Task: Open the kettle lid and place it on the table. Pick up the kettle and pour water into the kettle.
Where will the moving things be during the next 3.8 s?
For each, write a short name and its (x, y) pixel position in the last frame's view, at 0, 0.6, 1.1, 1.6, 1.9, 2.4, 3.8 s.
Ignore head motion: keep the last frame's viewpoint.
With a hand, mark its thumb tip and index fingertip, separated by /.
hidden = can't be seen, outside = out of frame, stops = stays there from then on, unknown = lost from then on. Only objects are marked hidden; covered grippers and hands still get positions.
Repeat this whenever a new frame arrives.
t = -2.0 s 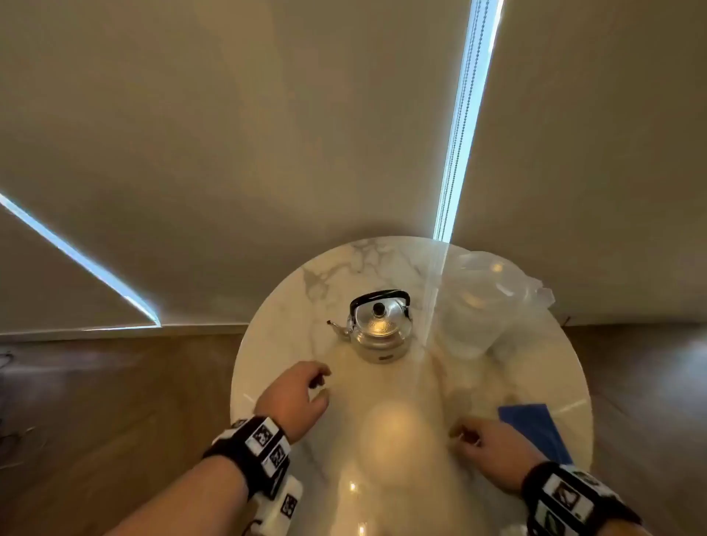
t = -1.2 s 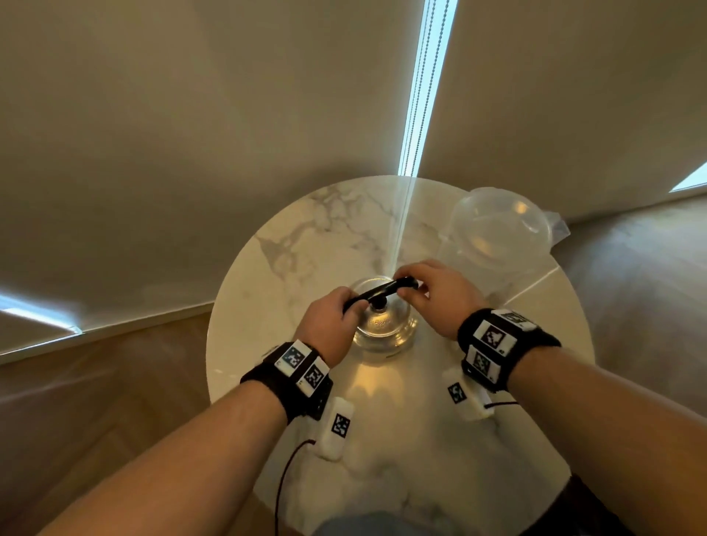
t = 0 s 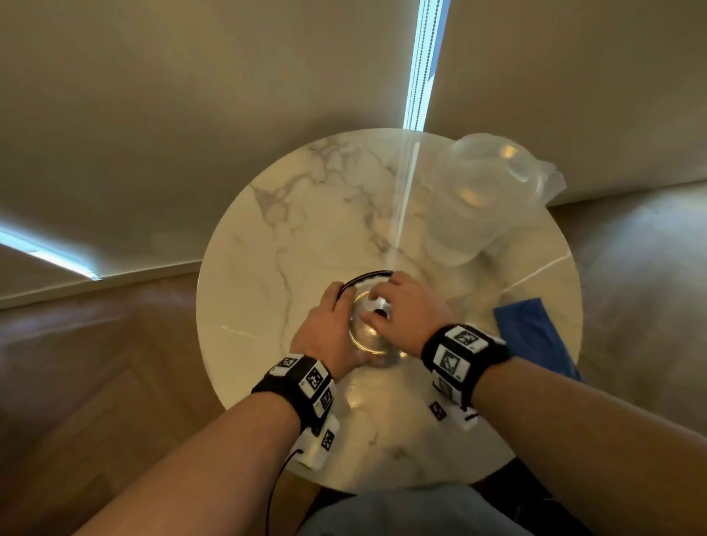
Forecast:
silver kettle with black handle: (373, 322) (380, 309) (382, 313) (384, 313) (385, 313) (382, 313) (377, 313)
round metal kettle lid with black knob: (377, 318) (429, 349) (421, 384) stops
translucent plastic pitcher: (484, 197) (484, 197) (484, 197) (484, 197) (484, 201) (510, 221) (479, 373)
left hand: (383, 361)/(356, 291) (388, 347)/(349, 299) (386, 348)/(350, 301) (385, 336)/(358, 289) (399, 328)/(377, 295) (398, 340)/(377, 305) (410, 336)/(423, 332)
right hand: (366, 311)/(370, 300) (430, 351)/(429, 345) (419, 391)/(420, 380) (543, 145)/(542, 146) (525, 167)/(541, 179) (541, 222)/(519, 267) (519, 343)/(511, 357)

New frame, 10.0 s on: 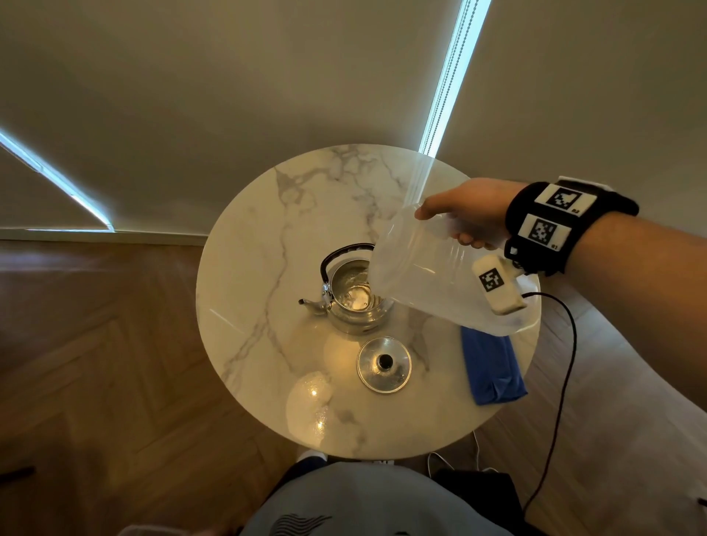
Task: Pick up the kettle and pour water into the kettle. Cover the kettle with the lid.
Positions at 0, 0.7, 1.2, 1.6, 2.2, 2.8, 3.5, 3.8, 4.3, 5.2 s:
translucent plastic pitcher: hidden hidden hidden hidden hidden (439, 284) (460, 253) (474, 228) (465, 226) (465, 229)

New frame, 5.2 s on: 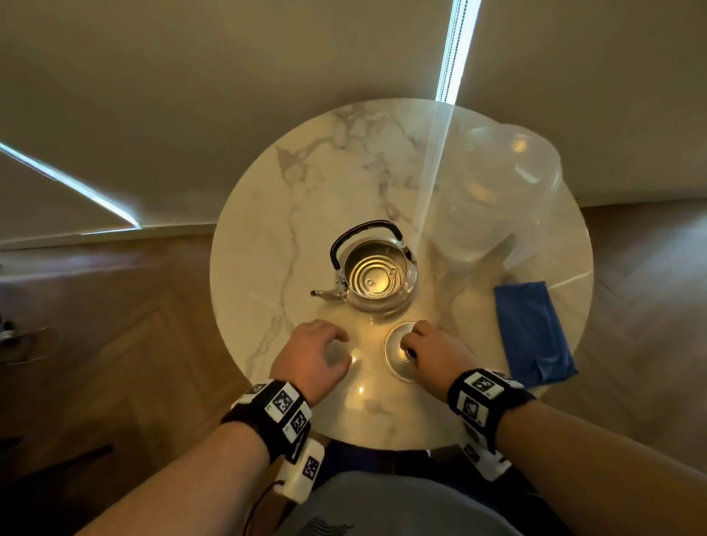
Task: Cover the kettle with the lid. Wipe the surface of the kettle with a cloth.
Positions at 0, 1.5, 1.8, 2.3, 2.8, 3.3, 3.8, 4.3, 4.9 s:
round metal kettle lid with black knob: (410, 351) (374, 266) stops
blue cloth: (532, 333) (532, 333) (522, 326) (513, 335) (442, 311) (421, 309) (403, 267) (393, 276) (388, 270)
left hand: (351, 358)/(349, 339) (356, 296)/(351, 270) (370, 334)/(363, 312) (420, 393)/(424, 379) (425, 310)/(421, 286) (372, 283)/(364, 277) (357, 292)/(353, 253) (352, 293)/(352, 254) (353, 291)/(346, 251)
right hand: (411, 357)/(402, 348) (397, 281)/(397, 266) (523, 318)/(521, 313) (507, 322)/(520, 312) (456, 308)/(452, 266) (435, 274)/(415, 282) (405, 295)/(399, 250) (395, 288)/(387, 245) (395, 262)/(382, 247)

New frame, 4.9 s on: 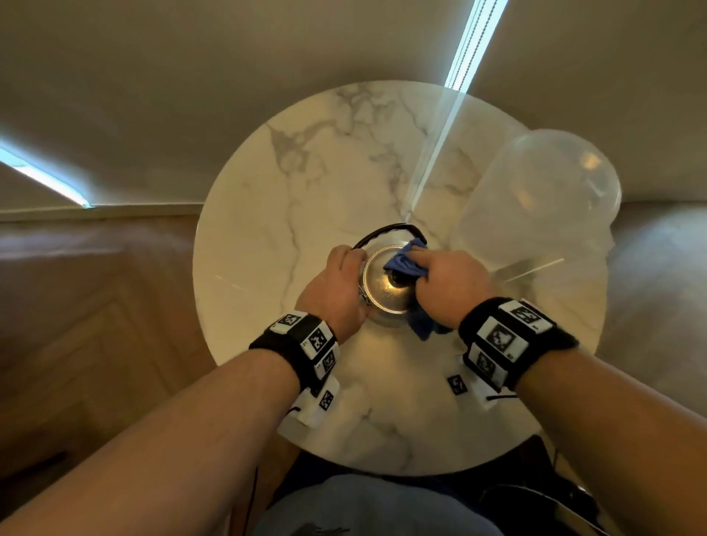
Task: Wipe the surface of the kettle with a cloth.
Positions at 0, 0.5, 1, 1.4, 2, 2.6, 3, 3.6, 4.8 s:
silver kettle with black handle: (393, 282) (398, 270) (399, 278) (395, 282) (397, 279) (409, 282) (407, 282) (402, 285) (401, 287)
blue cloth: (413, 285) (377, 268) (378, 285) (413, 297) (431, 317) (441, 330) (456, 320) (429, 326) (402, 345)
left hand: (371, 307)/(363, 261) (368, 295)/(363, 270) (363, 296)/(363, 266) (370, 306)/(362, 269) (372, 304)/(364, 258) (386, 243)/(381, 253) (385, 239)/(380, 250) (381, 244)/(388, 244) (370, 284)/(384, 240)
right hand: (426, 280)/(406, 259) (391, 292)/(381, 258) (400, 324)/(371, 273) (403, 338)/(420, 266) (438, 343)/(427, 289) (438, 325)/(436, 288) (454, 304)/(440, 280) (420, 337)/(419, 320) (419, 333)/(421, 311)

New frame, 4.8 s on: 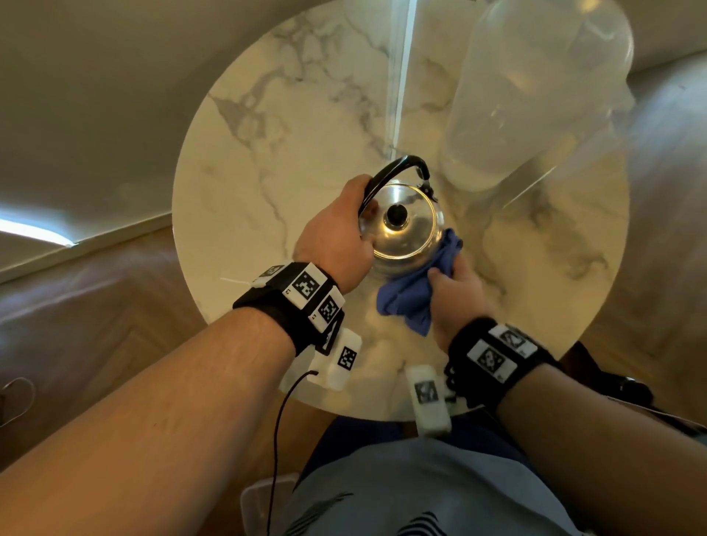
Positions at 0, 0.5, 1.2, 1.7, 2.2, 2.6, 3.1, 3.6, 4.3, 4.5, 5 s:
silver kettle with black handle: (401, 227) (402, 225) (410, 239) (412, 259) (407, 256) (398, 250) (391, 250) (386, 251) (387, 250) (387, 251) (390, 258)
blue cloth: (418, 287) (439, 203) (469, 267) (445, 281) (447, 284) (429, 254) (428, 241) (422, 231) (413, 226) (442, 261) (465, 298)
left hand: (367, 233)/(369, 180) (380, 188)/(382, 194) (392, 229)/(420, 216) (388, 251)/(421, 249) (412, 236)/(390, 240) (404, 235)/(386, 230) (404, 237)/(384, 228) (399, 238)/(381, 228) (403, 235)/(375, 226) (403, 238)/(353, 220) (373, 252)/(385, 228)
right hand: (433, 271)/(430, 248) (451, 229)/(430, 191) (491, 272)/(468, 270) (445, 290)/(436, 257) (447, 290)/(433, 263) (433, 256)/(415, 229) (417, 222)/(396, 216) (403, 213)/(382, 208) (396, 203)/(388, 215) (433, 240)/(422, 248) (470, 289)/(445, 296)

